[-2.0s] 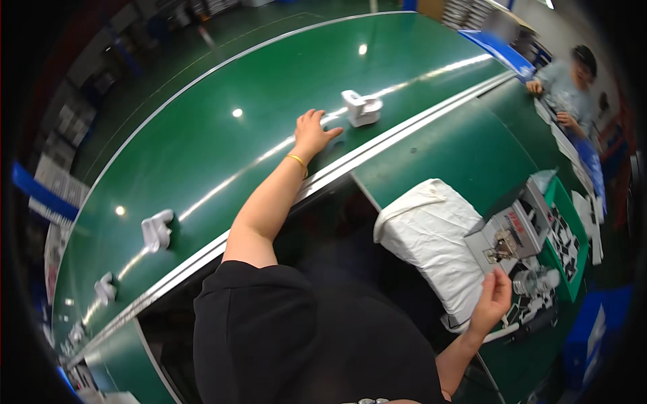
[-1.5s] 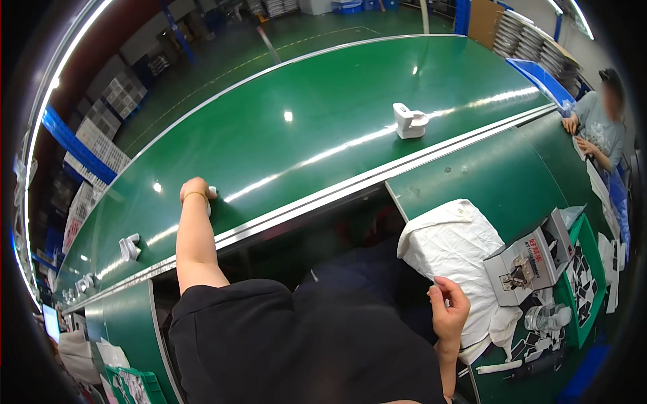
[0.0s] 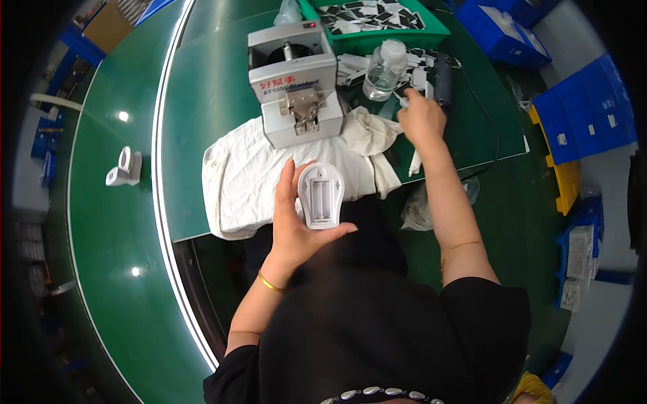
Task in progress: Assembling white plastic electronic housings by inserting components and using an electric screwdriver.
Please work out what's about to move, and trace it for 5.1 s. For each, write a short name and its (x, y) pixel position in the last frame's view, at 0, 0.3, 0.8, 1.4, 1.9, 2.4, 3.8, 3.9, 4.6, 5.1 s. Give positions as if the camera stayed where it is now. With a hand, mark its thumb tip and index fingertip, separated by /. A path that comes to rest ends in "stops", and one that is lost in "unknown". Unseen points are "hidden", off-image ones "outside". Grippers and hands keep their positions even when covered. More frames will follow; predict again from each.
white plastic housing: (320, 195) (312, 190) (296, 194) (311, 205) (306, 192) (309, 190) (310, 197) stops
dark electric screwdriver: (443, 81) (443, 81) (443, 81) (443, 81) (443, 81) (443, 81) (459, 103) (458, 106) (463, 111) (463, 111)
white battery cover: (403, 101) (386, 94) (301, 199) (310, 212) (304, 212) (310, 202) stops
left hand: (350, 228)/(289, 161) (344, 224)/(272, 157) (330, 225)/(257, 163) (339, 239)/(280, 166) (303, 218)/(247, 160) (314, 217)/(260, 159) (329, 220)/(325, 186) stops
right hand: (406, 109)/(407, 94) (392, 100)/(382, 78) (307, 191)/(305, 172) (311, 200)/(310, 190) (308, 199)/(305, 155) (314, 192)/(309, 155) (458, 93)/(449, 95) (460, 96)/(449, 95) (465, 98)/(453, 94) (464, 98)/(454, 94)

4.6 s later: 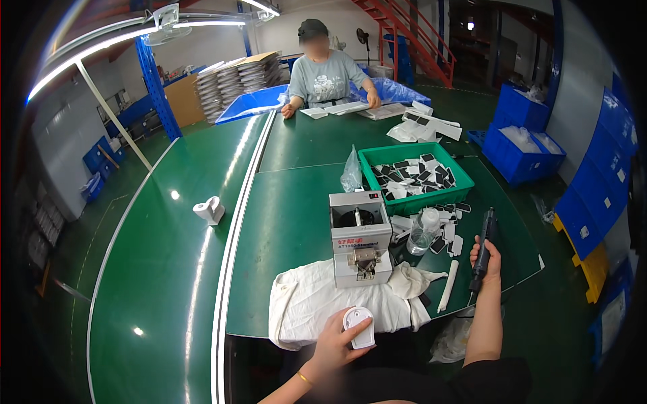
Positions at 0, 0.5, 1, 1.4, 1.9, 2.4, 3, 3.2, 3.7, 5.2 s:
white plastic housing: (359, 327) (359, 327) (358, 328) (357, 323) (355, 326) (355, 326) (356, 326) (355, 327) (355, 327) (196, 264)
dark electric screwdriver: (484, 250) (484, 251) (486, 248) (422, 224) (361, 227) (363, 273) (362, 283) (363, 282) (361, 276) (471, 247)
right hand: (486, 239)/(477, 237) (485, 239)/(478, 237) (491, 244)/(482, 231) (415, 232)/(429, 182) (352, 223)/(367, 191) (359, 270)/(369, 242) (351, 292)/(355, 267) (352, 293)/(354, 268) (348, 290)/(351, 266) (480, 220)/(490, 214)

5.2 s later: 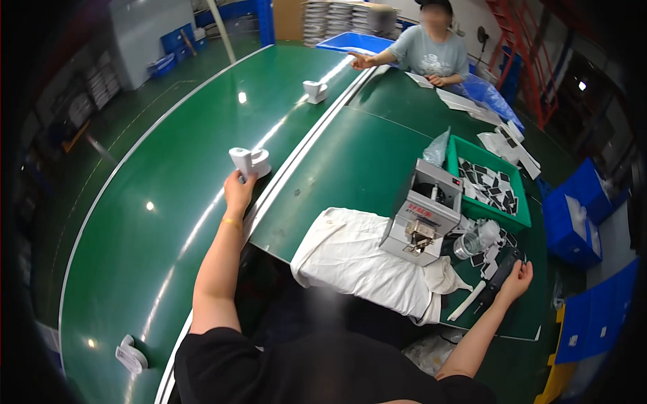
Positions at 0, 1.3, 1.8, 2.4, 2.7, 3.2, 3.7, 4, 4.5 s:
white plastic housing: (250, 163) (269, 140) stops
white plastic housing: (130, 355) (227, 280) (374, 293) (396, 309) (389, 305) (383, 302) (379, 301) stops
white battery cover: hidden hidden hidden hidden hidden hidden (488, 262) (491, 260) (387, 300)
left hand: (255, 175)/(244, 172) (226, 252)/(224, 236) (354, 276)/(379, 283) (385, 334)/(399, 278) (386, 333)/(389, 269) (382, 331)/(383, 265) (376, 327)/(383, 269) stops
right hand: (518, 261)/(527, 262) (336, 307)/(335, 287) (376, 316)/(392, 288) (423, 301)/(424, 288) (490, 278)/(500, 263) (483, 268)/(487, 259) (491, 269)/(493, 257) (489, 263)/(494, 254) (400, 294)/(401, 281)

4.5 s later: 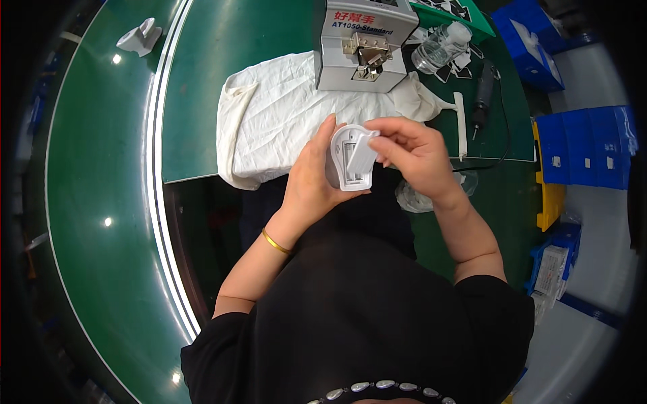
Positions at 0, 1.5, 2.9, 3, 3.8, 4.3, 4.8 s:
white plastic housing: (351, 158) (365, 176) (363, 171) (363, 170) (357, 146) stops
dark electric screwdriver: (484, 93) (484, 93) (484, 93) (484, 93) (484, 93) (494, 69) outside
white battery cover: (363, 155) (371, 195) (364, 187) (363, 186) (357, 150) (357, 156) (360, 156)
left hand: (362, 190)/(331, 115) (362, 193)/(357, 142) (367, 195)/(327, 116) (358, 180)/(323, 112) (364, 178)/(344, 111) (362, 181)/(370, 140) (366, 183)/(371, 138)
right hand: (378, 141)/(370, 123) (392, 202)/(391, 192) (368, 176)/(364, 129) (368, 179)/(365, 129) (477, 81)/(495, 84) (501, 72)/(495, 41) outside

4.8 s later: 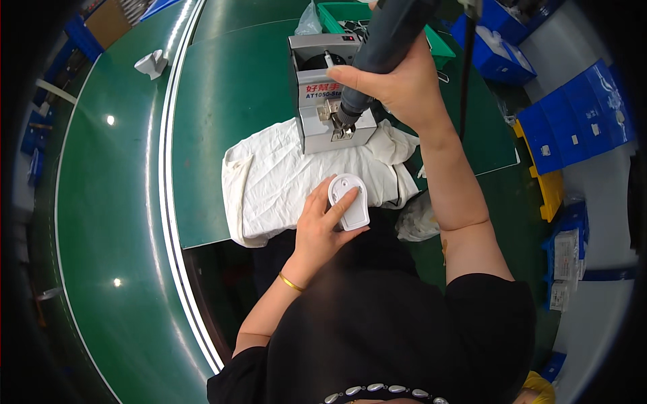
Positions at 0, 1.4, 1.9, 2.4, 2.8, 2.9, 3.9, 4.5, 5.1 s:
white plastic housing: (349, 201) (354, 201) (354, 201) (352, 201) (342, 194) (336, 192) (133, 165) (137, 143) (137, 143)
dark electric screwdriver: (384, 50) (383, 127) (383, 125) (372, 129) (492, 108) (488, 107) (463, 116) (498, 87) (498, 87)
clear plastic bottle: (406, 89) (406, 89) (406, 89) (406, 89) (406, 89) (406, 89) (406, 89) (406, 89) (381, 92)
left hand: (360, 228)/(357, 189) (362, 228)/(359, 190) (360, 229)/(358, 189) (361, 227)/(358, 190) (344, 229)/(365, 212) (339, 231)/(361, 215) (148, 171)/(127, 176) (244, 110)/(216, 85) (271, 94)/(270, 90)
right hand: (341, 64)/(363, 17) (367, 138)/(378, 90) (358, 138)/(370, 101) (355, 135)/(362, 96) (465, 77)/(470, 78) (459, 81)/(467, 86) (441, 101)/(455, 97) (416, 82)/(407, 73) (371, 121)/(377, 93)

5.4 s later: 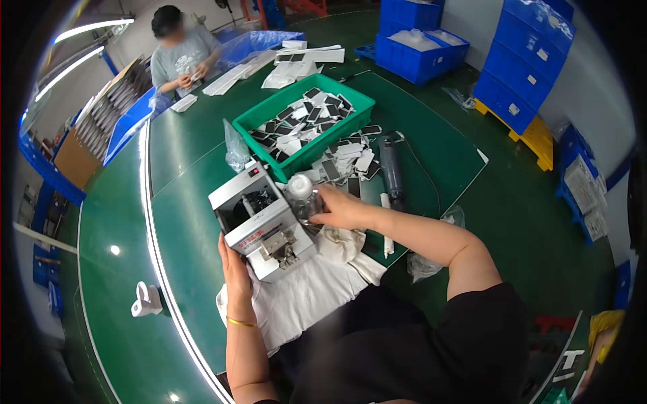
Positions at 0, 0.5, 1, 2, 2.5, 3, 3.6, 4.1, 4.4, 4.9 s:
handful of black-and-white covers: hidden hidden (310, 134) (321, 106) (325, 168) hidden hidden hidden hidden hidden
left hand: (226, 242)/(225, 229) (222, 249)/(224, 239) (230, 254)/(232, 245) (232, 246)/(236, 237) (229, 242)/(238, 234) (229, 246)/(238, 238) (229, 243)/(237, 235) (232, 242)/(240, 235) stops
right hand: (313, 221)/(312, 190) (313, 127)/(315, 119) (295, 148)/(303, 123) (317, 106)/(317, 98) (329, 181)/(315, 166) (281, 155)/(270, 124) (288, 166)/(268, 147) (289, 161)/(273, 147) (288, 156)/(273, 145) (295, 156)/(285, 148)

